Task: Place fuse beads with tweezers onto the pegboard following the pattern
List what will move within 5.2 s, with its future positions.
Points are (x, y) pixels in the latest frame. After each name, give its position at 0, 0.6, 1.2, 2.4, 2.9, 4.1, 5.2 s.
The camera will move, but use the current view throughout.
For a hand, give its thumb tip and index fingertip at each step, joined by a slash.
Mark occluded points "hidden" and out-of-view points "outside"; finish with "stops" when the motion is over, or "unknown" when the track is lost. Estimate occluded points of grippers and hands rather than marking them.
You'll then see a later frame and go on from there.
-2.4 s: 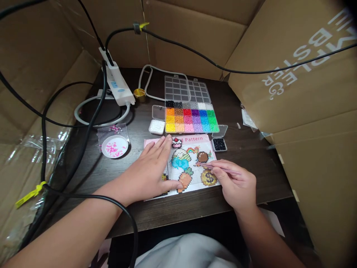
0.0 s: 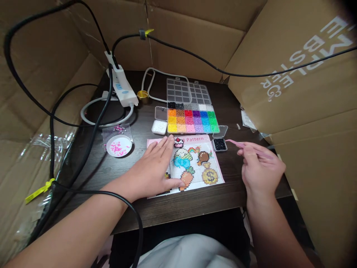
pink tweezers: (251, 150) (277, 143) hidden hidden (250, 152) (231, 154) (223, 151)
small clear box of black beads: (220, 144) (220, 144) (221, 143) (165, 149) (159, 152) (162, 148) (162, 149)
left hand: (185, 184)/(175, 138) (186, 185)/(174, 139) (186, 186)/(175, 138) (169, 157)/(143, 113) (166, 161)/(137, 120) (167, 157)/(155, 124) (165, 156)/(155, 126)
right hand: (242, 145)/(240, 144) (263, 133)/(256, 135) (214, 144)/(230, 126) (158, 151)/(173, 123) (243, 127)/(229, 145) (222, 157)/(217, 151) (213, 153)/(211, 152)

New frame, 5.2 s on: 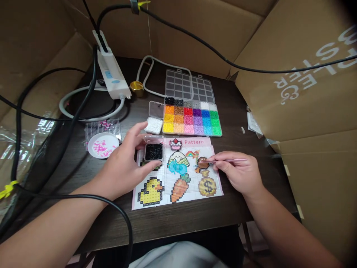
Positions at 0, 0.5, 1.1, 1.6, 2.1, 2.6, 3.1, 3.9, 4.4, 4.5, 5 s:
pink tweezers: (224, 160) (221, 163) (224, 160) (175, 156) (234, 161) (223, 170) (226, 171) (226, 189) (220, 188) stops
right hand: (212, 161)/(210, 160) (210, 165)/(208, 164) (213, 162)/(211, 161) (163, 154)/(156, 156) (221, 159)/(220, 157) (212, 169)/(209, 167) (216, 167)/(211, 167) (212, 177)/(212, 176) (208, 177)/(209, 172) stops

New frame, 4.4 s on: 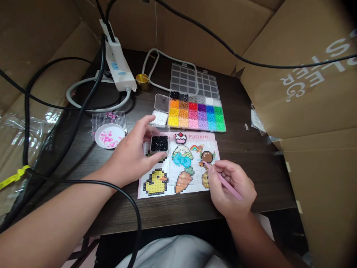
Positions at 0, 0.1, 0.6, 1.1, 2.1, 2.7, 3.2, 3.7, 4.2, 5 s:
pink tweezers: (223, 180) (224, 180) (222, 181) (228, 178) (185, 151) (244, 157) (231, 156) (229, 155) (230, 154) (186, 140)
right hand: (211, 170)/(213, 165) (211, 170)/(214, 165) (211, 169)/(212, 164) (208, 163)/(213, 158) (173, 146)/(175, 140) (226, 153)/(227, 150) (218, 157)/(216, 155) (215, 157)/(213, 156) (216, 155)/(215, 154) (169, 141)/(172, 142)

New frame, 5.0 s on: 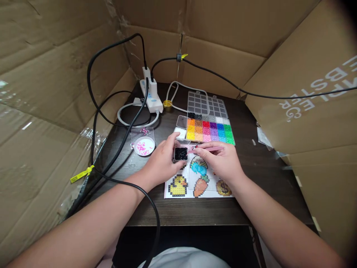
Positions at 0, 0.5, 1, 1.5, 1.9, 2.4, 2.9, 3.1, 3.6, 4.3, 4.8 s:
pink tweezers: (206, 149) (208, 148) (211, 147) (247, 162) (247, 159) (244, 162) (239, 163) (239, 163) (241, 160) (232, 159) (231, 159)
right hand: (194, 149)/(194, 150) (198, 146)/(197, 149) (203, 144)/(204, 147) (238, 159)/(237, 158) (237, 156)/(237, 157) (233, 160)/(232, 159) (229, 163)/(229, 163) (228, 163)/(228, 163) (231, 159)/(231, 158) (220, 159)/(220, 159) (220, 158)/(219, 159)

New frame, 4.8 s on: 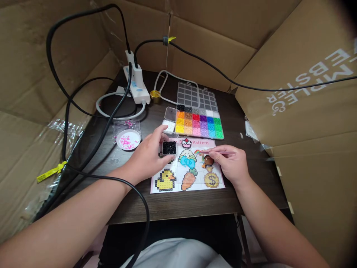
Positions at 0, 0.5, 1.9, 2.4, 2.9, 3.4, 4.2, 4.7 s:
pink tweezers: (218, 153) (217, 154) (233, 166) (230, 168) (229, 167) (201, 144) (236, 165) (232, 167)
right hand: (207, 152)/(207, 152) (207, 153)/(206, 154) (222, 164)/(222, 162) (217, 167)/(216, 167) (217, 167)/(216, 166) (189, 144)/(190, 145) (224, 163)/(223, 160) (220, 166)/(218, 165)

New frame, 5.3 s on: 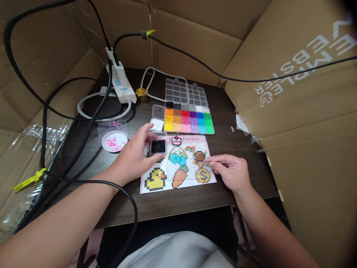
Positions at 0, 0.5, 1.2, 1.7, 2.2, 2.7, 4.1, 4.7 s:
pink tweezers: (219, 162) (221, 161) (180, 139) (218, 153) (217, 159) stops
right hand: (208, 162)/(206, 161) (211, 161)/(209, 159) (166, 141)/(169, 142) (206, 152)/(206, 151) (207, 159)/(206, 158) stops

